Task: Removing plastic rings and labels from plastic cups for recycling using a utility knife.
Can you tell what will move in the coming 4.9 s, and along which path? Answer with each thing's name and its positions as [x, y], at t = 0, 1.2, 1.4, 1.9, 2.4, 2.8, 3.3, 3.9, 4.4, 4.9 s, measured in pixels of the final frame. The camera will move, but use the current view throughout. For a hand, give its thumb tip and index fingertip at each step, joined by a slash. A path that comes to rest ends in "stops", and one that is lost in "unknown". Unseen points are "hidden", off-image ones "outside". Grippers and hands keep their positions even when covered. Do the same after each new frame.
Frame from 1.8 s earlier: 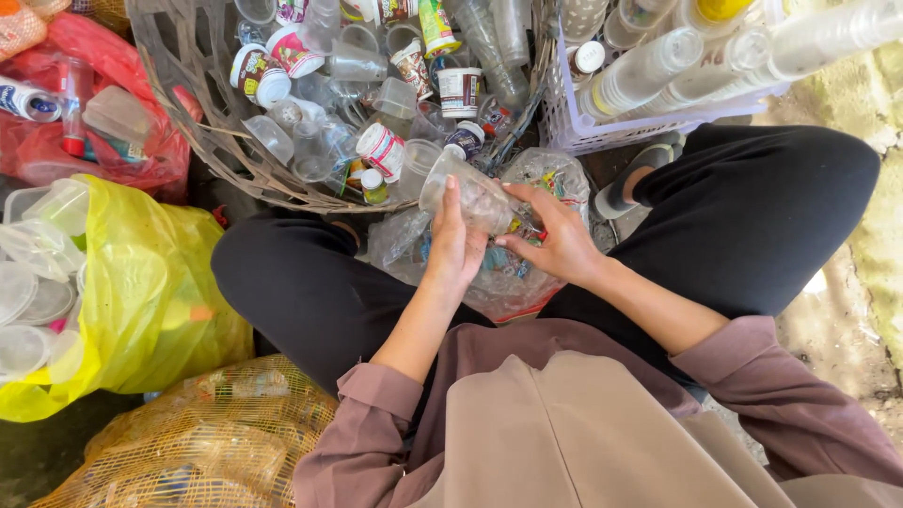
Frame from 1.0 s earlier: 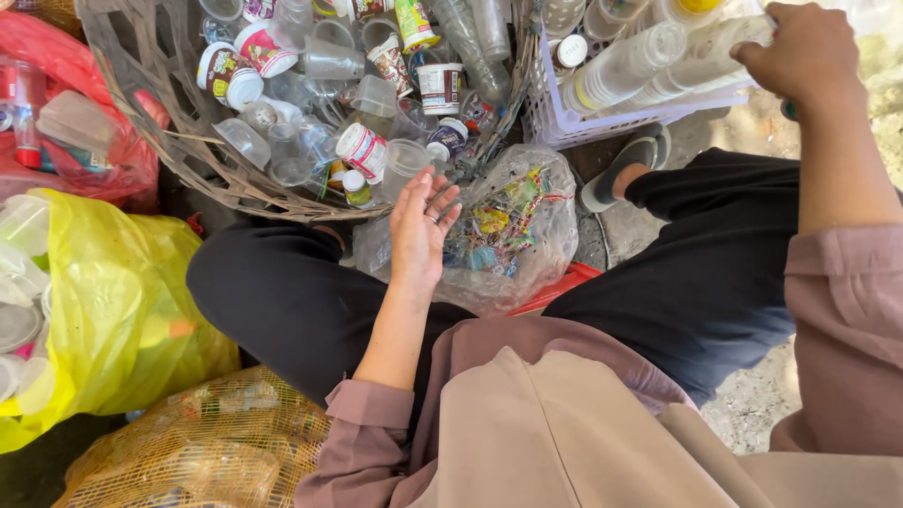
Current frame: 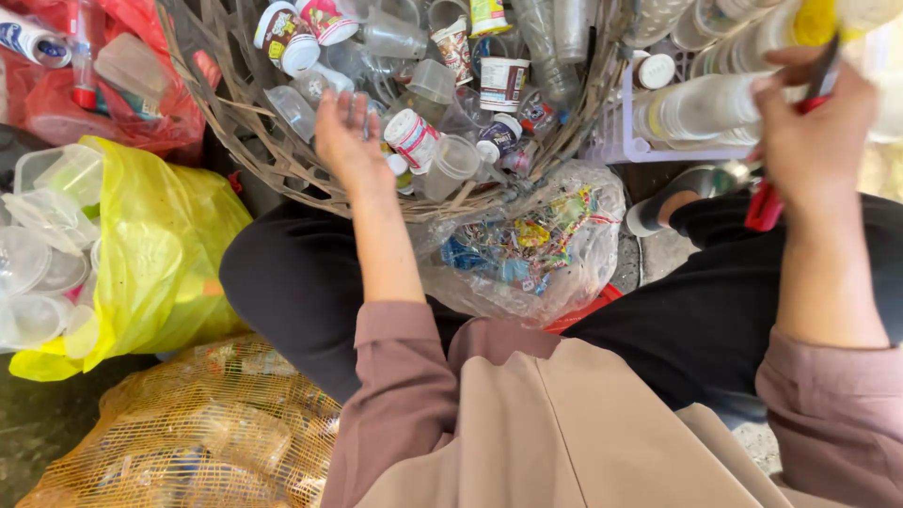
red utility knife: [790, 148] hidden hidden [599, 161] [607, 222] [605, 241] [587, 230] [616, 228] [640, 226] [644, 227]
clear plastic cup with white rim: [453, 162] [444, 122] [389, 116] [437, 140] [509, 228] [509, 221] [526, 226] [482, 204] [493, 219] [493, 222]
clear plastic cup: hidden [495, 124] [482, 127] [500, 164] stops
left hand: [334, 102]/[336, 91] [475, 143]/[424, 96] [411, 124]/[350, 103] [481, 157]/[392, 96] [541, 264]/[489, 181] [542, 252]/[507, 161] [547, 264]/[527, 172] [511, 215]/[490, 160] [510, 222]/[497, 176] [509, 234]/[500, 178]
right hand: [769, 84]/[777, 55] [502, 165]/[491, 80] [509, 161]/[510, 92] [538, 134]/[542, 100] [556, 223]/[541, 183] [585, 189]/[561, 202] [579, 192]/[546, 174] [557, 220]/[535, 189] [543, 226]/[528, 203] [547, 229]/[528, 206]

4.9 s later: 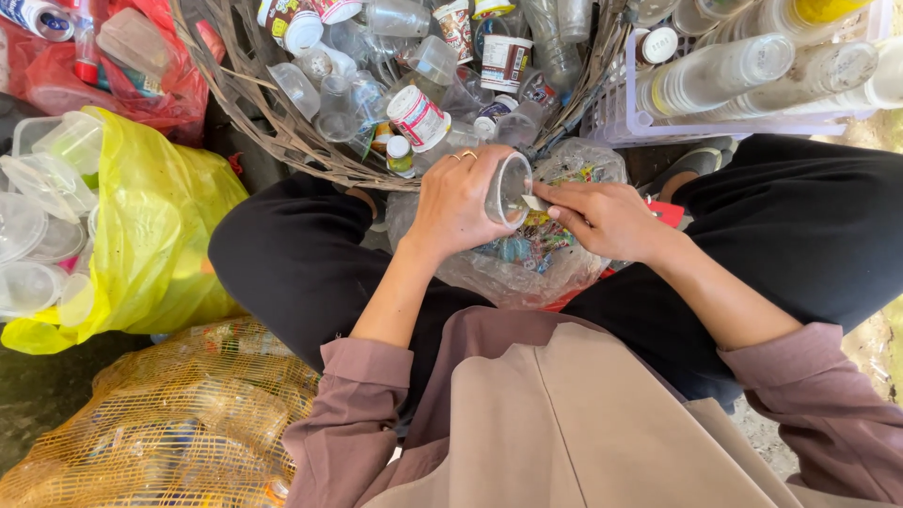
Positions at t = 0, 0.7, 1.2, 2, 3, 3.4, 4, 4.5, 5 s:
red utility knife: [652, 213] [648, 208] [647, 205] [652, 202] [660, 217] [657, 206] [657, 205] [661, 206] [665, 187]
clear plastic cup with white rim: [506, 190] [506, 194] [502, 198] [505, 212] [510, 184] [513, 199] [510, 201] [513, 202] [518, 206]
left hand: [516, 214]/[512, 155] [507, 232]/[511, 168] [504, 241]/[513, 182] [499, 255]/[517, 213] [515, 229]/[520, 165] [519, 244]/[523, 186] [518, 251]/[517, 192] [517, 253]/[528, 200] [515, 246]/[528, 209]
right hand: [555, 212]/[537, 190] [555, 217]/[540, 172] [557, 219]/[541, 179] [548, 223]/[534, 203] [566, 217]/[548, 176] [562, 213]/[549, 178] [556, 222]/[542, 190] [562, 225]/[546, 200] [558, 201]/[549, 186]

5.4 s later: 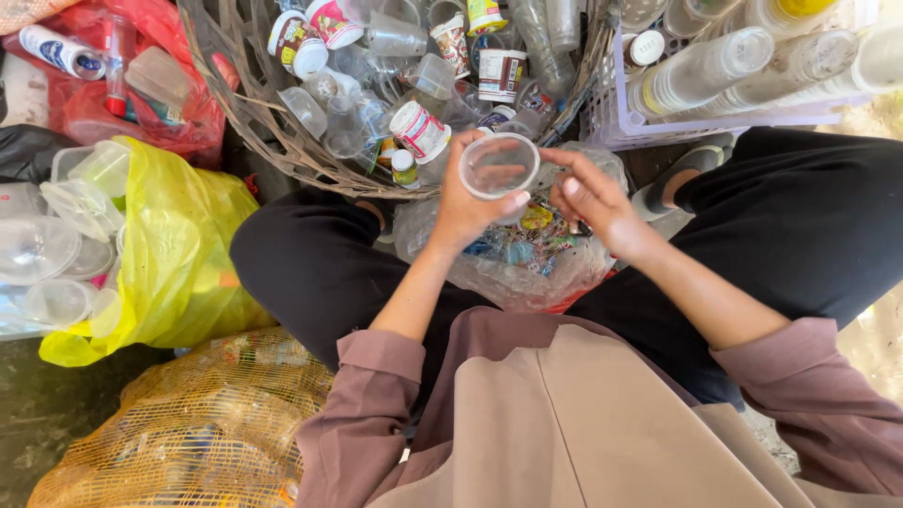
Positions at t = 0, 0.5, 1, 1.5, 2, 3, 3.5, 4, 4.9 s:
red utility knife: [576, 223] hidden hidden hidden hidden hidden hidden hidden [561, 189]
clear plastic cup with white rim: [499, 169] [516, 181] [525, 183] [533, 194] [517, 174] [520, 177] [519, 183] [515, 179] [516, 174]
left hand: [530, 202]/[491, 138] [544, 207]/[515, 143] [554, 217]/[525, 145] [548, 225]/[531, 153] [557, 197]/[517, 138] [560, 206]/[525, 142] [556, 214]/[523, 147] [545, 211]/[524, 148] [557, 204]/[518, 140]
right hand: [569, 181]/[539, 150] [567, 206]/[547, 156] [578, 199]/[558, 153] [587, 186]/[554, 153] [571, 193]/[556, 146] [574, 183]/[550, 147] [570, 187]/[544, 156] [572, 186]/[543, 149] [567, 194]/[551, 155]

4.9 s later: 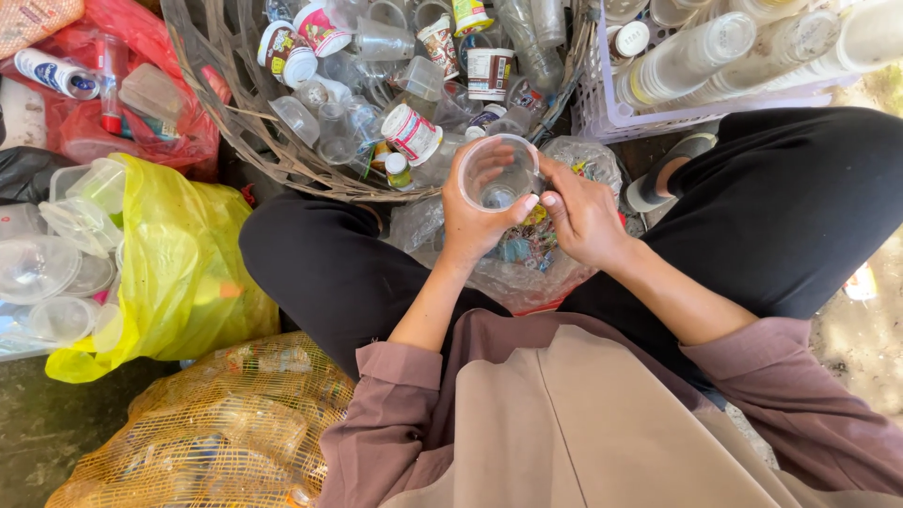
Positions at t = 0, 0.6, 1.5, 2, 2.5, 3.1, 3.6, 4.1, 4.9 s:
red utility knife: [543, 186] [598, 193] [631, 205] [583, 189] [545, 183] hidden hidden hidden hidden
left hand: [541, 201]/[499, 140] [541, 205]/[477, 126] [537, 208]/[486, 136] [535, 201]/[490, 142] [533, 194]/[494, 142] [547, 205]/[505, 146] [541, 202]/[504, 143] [536, 213]/[509, 147] [537, 202]/[501, 142]
right hand: [549, 191]/[531, 153] [554, 187]/[534, 141] [537, 192]/[535, 164] [543, 185]/[530, 153] [550, 185]/[530, 152] [559, 175]/[531, 154] [565, 179]/[537, 154] [563, 177]/[532, 154] [550, 195]/[537, 139]

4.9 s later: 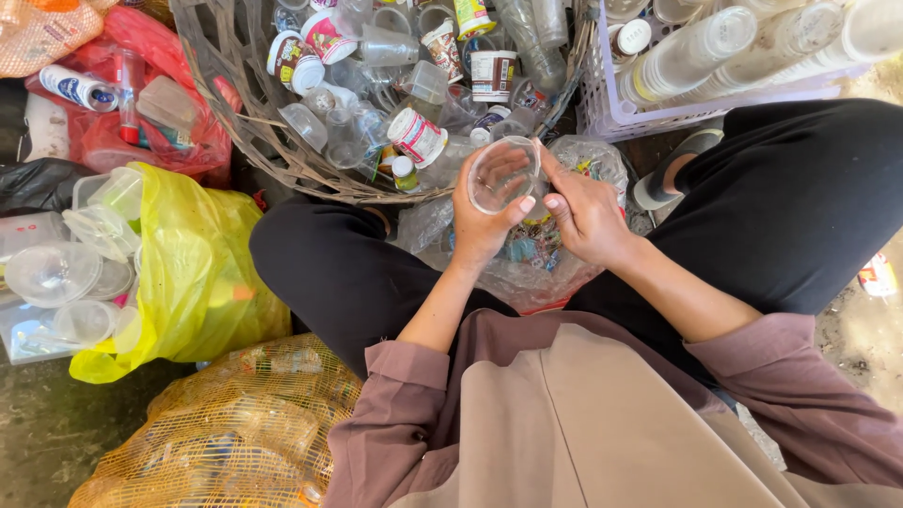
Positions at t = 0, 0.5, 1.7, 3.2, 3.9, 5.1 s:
clear plastic cup with white rim: [504, 176] [507, 179] [505, 178] [519, 189] [501, 184] [499, 179]
left hand: [535, 204]/[500, 145] [542, 206]/[501, 144] [538, 208]/[507, 143] [539, 223]/[504, 159] [543, 214]/[504, 148] [540, 207]/[492, 146]
right hand: [547, 195]/[533, 140] [550, 181]/[534, 152] [550, 180]/[526, 145] [571, 166]/[543, 159] [549, 188]/[527, 154] [550, 183]/[523, 154]

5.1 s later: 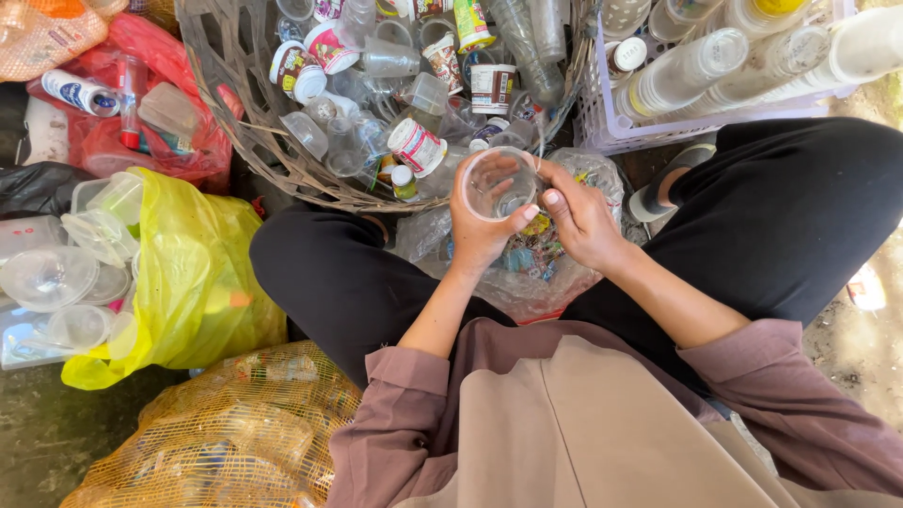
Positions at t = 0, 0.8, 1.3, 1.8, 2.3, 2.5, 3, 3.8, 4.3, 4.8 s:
red utility knife: [543, 183] hidden hidden hidden hidden hidden hidden hidden [614, 225] [579, 208]
right hand: [552, 190]/[526, 161] [558, 183]/[531, 150] [553, 196]/[530, 152] [553, 190]/[524, 158] [562, 181]/[531, 157] [556, 190]/[531, 153] [555, 188]/[536, 170] [553, 197]/[540, 144] [544, 191]/[532, 148] [558, 186]/[535, 155]

